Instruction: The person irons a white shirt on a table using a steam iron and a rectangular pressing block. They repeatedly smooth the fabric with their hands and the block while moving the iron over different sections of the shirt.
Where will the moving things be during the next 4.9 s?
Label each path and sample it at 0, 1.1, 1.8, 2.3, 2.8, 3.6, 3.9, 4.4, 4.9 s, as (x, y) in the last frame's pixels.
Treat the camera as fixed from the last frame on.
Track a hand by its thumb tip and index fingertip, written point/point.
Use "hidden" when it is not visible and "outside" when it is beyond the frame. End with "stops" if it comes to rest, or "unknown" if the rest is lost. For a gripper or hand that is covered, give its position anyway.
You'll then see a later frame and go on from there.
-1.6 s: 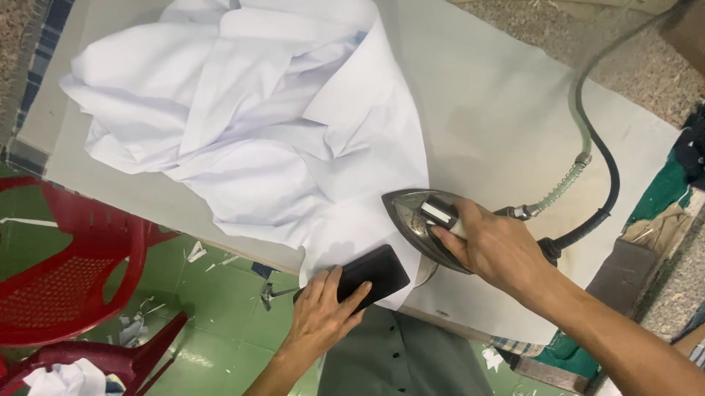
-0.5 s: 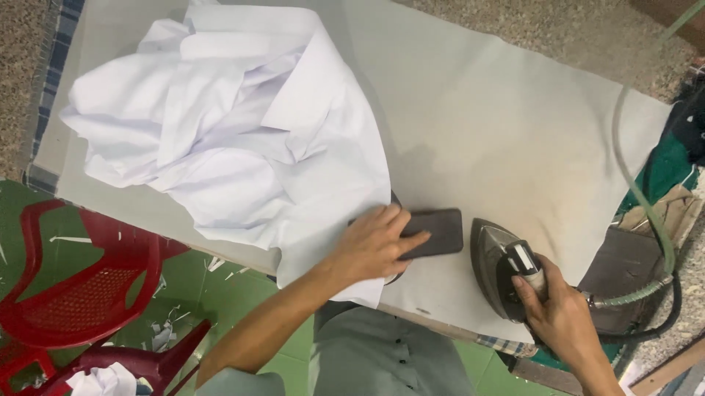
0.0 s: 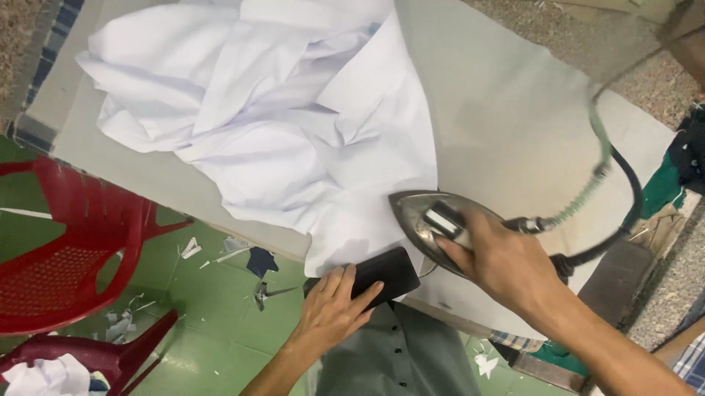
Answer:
white shirt: (275, 116) (275, 116) (295, 120) (331, 115) (339, 128) (313, 105) (318, 108) (327, 121) (326, 112)
steam iron: (460, 233) (549, 305) (564, 291) stops
dark rectangular pressing block: (366, 282) (430, 204) (547, 193) stops
left hand: (372, 309)/(381, 280) (429, 228)/(449, 204) (408, 95)/(435, 96) (448, 56)/(468, 57) (335, 269)/(331, 273) (317, 117)/(302, 142) (340, 235)/(299, 204) (342, 288)/(343, 286) (325, 300)/(319, 288)
right hand: (442, 244)/(461, 213) (552, 305)/(569, 292) (500, 294)/(525, 280) (433, 286)/(430, 291) (452, 282)/(466, 267) (331, 283)/(338, 252) (379, 242)/(383, 213) (437, 269)/(455, 244) (457, 273)/(469, 253)

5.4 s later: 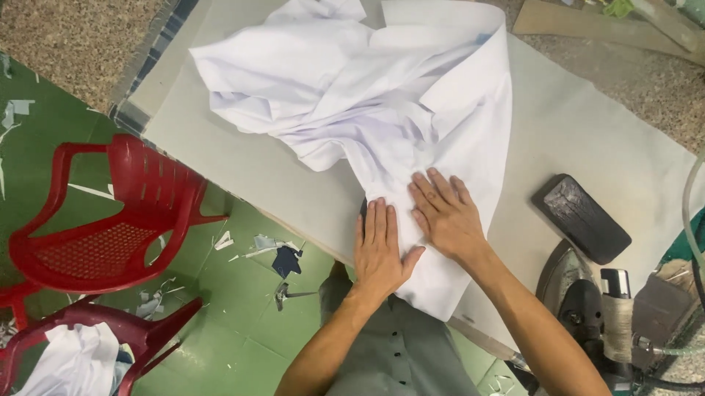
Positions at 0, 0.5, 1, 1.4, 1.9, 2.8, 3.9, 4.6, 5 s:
white shirt: (374, 121) (374, 121) (374, 121) (374, 121) (374, 121) (374, 121) (379, 135) (238, 103) (341, 140)
steam iron: (595, 319) (595, 319) (595, 316) (585, 309) (592, 312) (473, 232) (576, 311) (581, 322) (581, 322)
dark rectangular pressing block: (582, 219) (582, 219) (582, 219) (590, 214) (422, 226) (394, 280) (606, 239) stops
left hand: (424, 245)/(392, 208) (432, 247)/(410, 208) (512, 241)/(529, 217) (572, 227)/(605, 209) (412, 256)/(425, 226) (381, 311)/(389, 282) (504, 88)/(490, 34) outside (401, 9)/outside
right hand: (412, 211)/(409, 185) (429, 228)/(432, 201) (569, 336)/(603, 330) (588, 364)/(624, 350) (604, 314)/(614, 295) (451, 230)/(472, 205) (598, 365)/(636, 345) (384, 363)/(379, 363) (430, 312)/(429, 306)

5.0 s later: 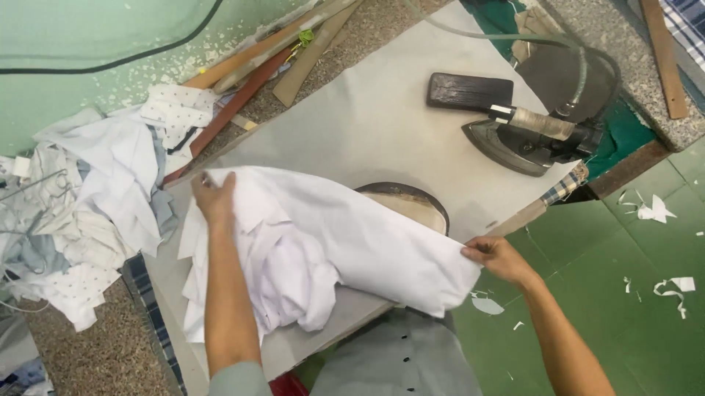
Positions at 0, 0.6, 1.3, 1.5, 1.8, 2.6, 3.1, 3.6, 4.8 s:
white shirt: (297, 253) (305, 252) (292, 244) (300, 252) (298, 251) (280, 254) stops
left hand: (234, 172)/(201, 171) (320, 182)/(318, 181) (347, 240)/(328, 230) (366, 292)/(344, 300) (391, 296)/(396, 305) (348, 236)/(316, 226) (361, 236)/(330, 224) (389, 229)/(370, 201) (458, 111)/(474, 80)
right hand: (460, 252)/(457, 250) (475, 255)/(472, 253) (452, 236)/(450, 223) (438, 217)/(441, 195) (457, 242)/(451, 239) (366, 215)/(352, 194) (363, 203)/(352, 185) (450, 242)/(457, 212) (557, 156)/(551, 127)

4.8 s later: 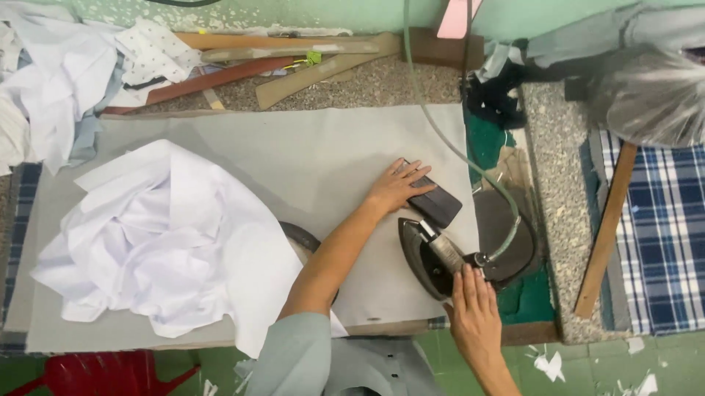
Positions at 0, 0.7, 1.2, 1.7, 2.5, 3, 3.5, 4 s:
steam iron: (441, 262) (428, 250) (267, 252) (268, 242) (404, 245) (410, 255) (312, 292) (353, 285)
dark rectangular pressing block: (427, 195) (238, 256) (285, 329) (290, 327) (300, 273) (242, 286) (245, 314) (251, 274)
left hand: (407, 205)/(433, 186) (253, 271)/(248, 250) (300, 355)/(288, 324) (305, 353)/(291, 322) (305, 298)/(300, 271) (262, 299)/(239, 285) (262, 327)/(242, 313) (266, 294)/(248, 275)
right hand: (451, 301)/(457, 274) (411, 251)/(416, 222) (233, 275)/(236, 244) (239, 261)/(247, 234) (409, 279)/(417, 233) (397, 243)/(405, 223) (292, 284)/(316, 265) (346, 285)/(358, 266)

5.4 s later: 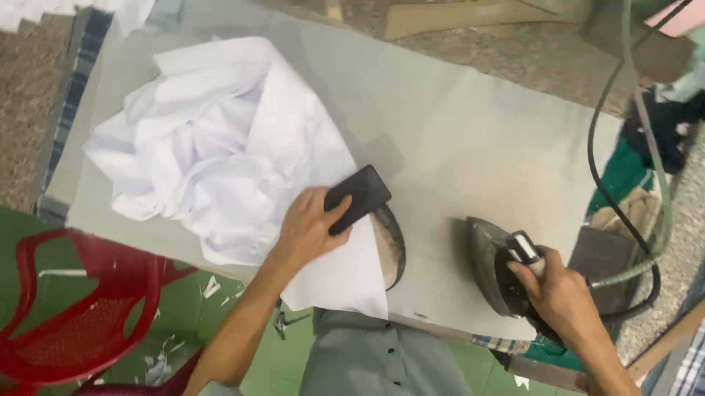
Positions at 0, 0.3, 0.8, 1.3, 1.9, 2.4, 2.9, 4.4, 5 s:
white shirt: (237, 165) (237, 165) (236, 167) (218, 189) outside (224, 117) (236, 128) (225, 115) (225, 115)
steam iron: (515, 275) (609, 318) (613, 307) (611, 312) (611, 312) (611, 312) (611, 312) (611, 312) (616, 307)
dark rectangular pressing block: (350, 202) (461, 209) (483, 229) stops
left hand: (349, 222)/(348, 198) (460, 234)/(473, 206) (326, 131)/(302, 105) (84, 170)/(120, 139) outside (174, 277)/(158, 252) (220, 294)/(211, 288) (341, 260)/(319, 216) (408, 294)/(395, 250)
right hand: (514, 271)/(534, 254) (644, 296)/(649, 317) (566, 324)/(635, 314) (381, 374)/(383, 382) (538, 86)/(543, 72) (453, 188)/(446, 177) (441, 205)/(437, 190) (414, 254)/(434, 233) (621, 299)/(629, 303)

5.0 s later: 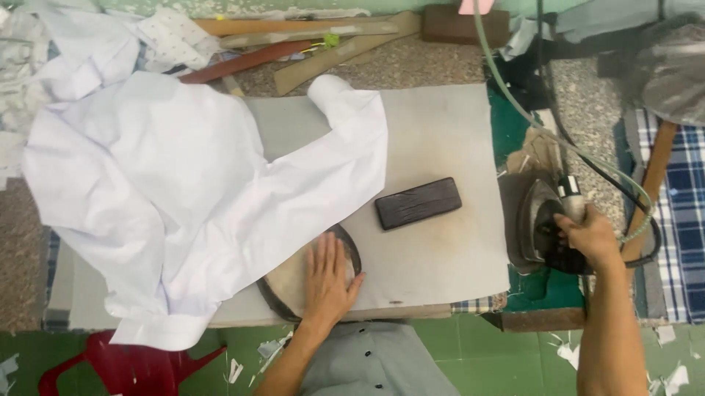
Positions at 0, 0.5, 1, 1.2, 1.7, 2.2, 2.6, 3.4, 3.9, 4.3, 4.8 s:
steam iron: (560, 225) (480, 279) (418, 282) (410, 287) (287, 240) (302, 240) (386, 290) (431, 269) (321, 269) (270, 260) (272, 261)
left hand: (364, 273)/(339, 240) (329, 250)/(314, 213) (298, 248)/(282, 216) (248, 254)/(225, 225) (276, 255)/(256, 219) (287, 255)/(265, 220) (298, 255)/(268, 221) (374, 297)/(370, 257) (235, 278)/(210, 246) (265, 276)/(241, 224) (265, 278)/(242, 224)
right hand: (558, 216)/(570, 217) (481, 270)/(498, 273) (404, 278)/(426, 266) (393, 279)/(418, 262) (264, 225)/(291, 214) (284, 225)/(308, 220) (371, 274)/(394, 267) (416, 254)/(437, 243) (302, 261)/(336, 246) (251, 247)/(276, 239) (253, 252)/(274, 244)

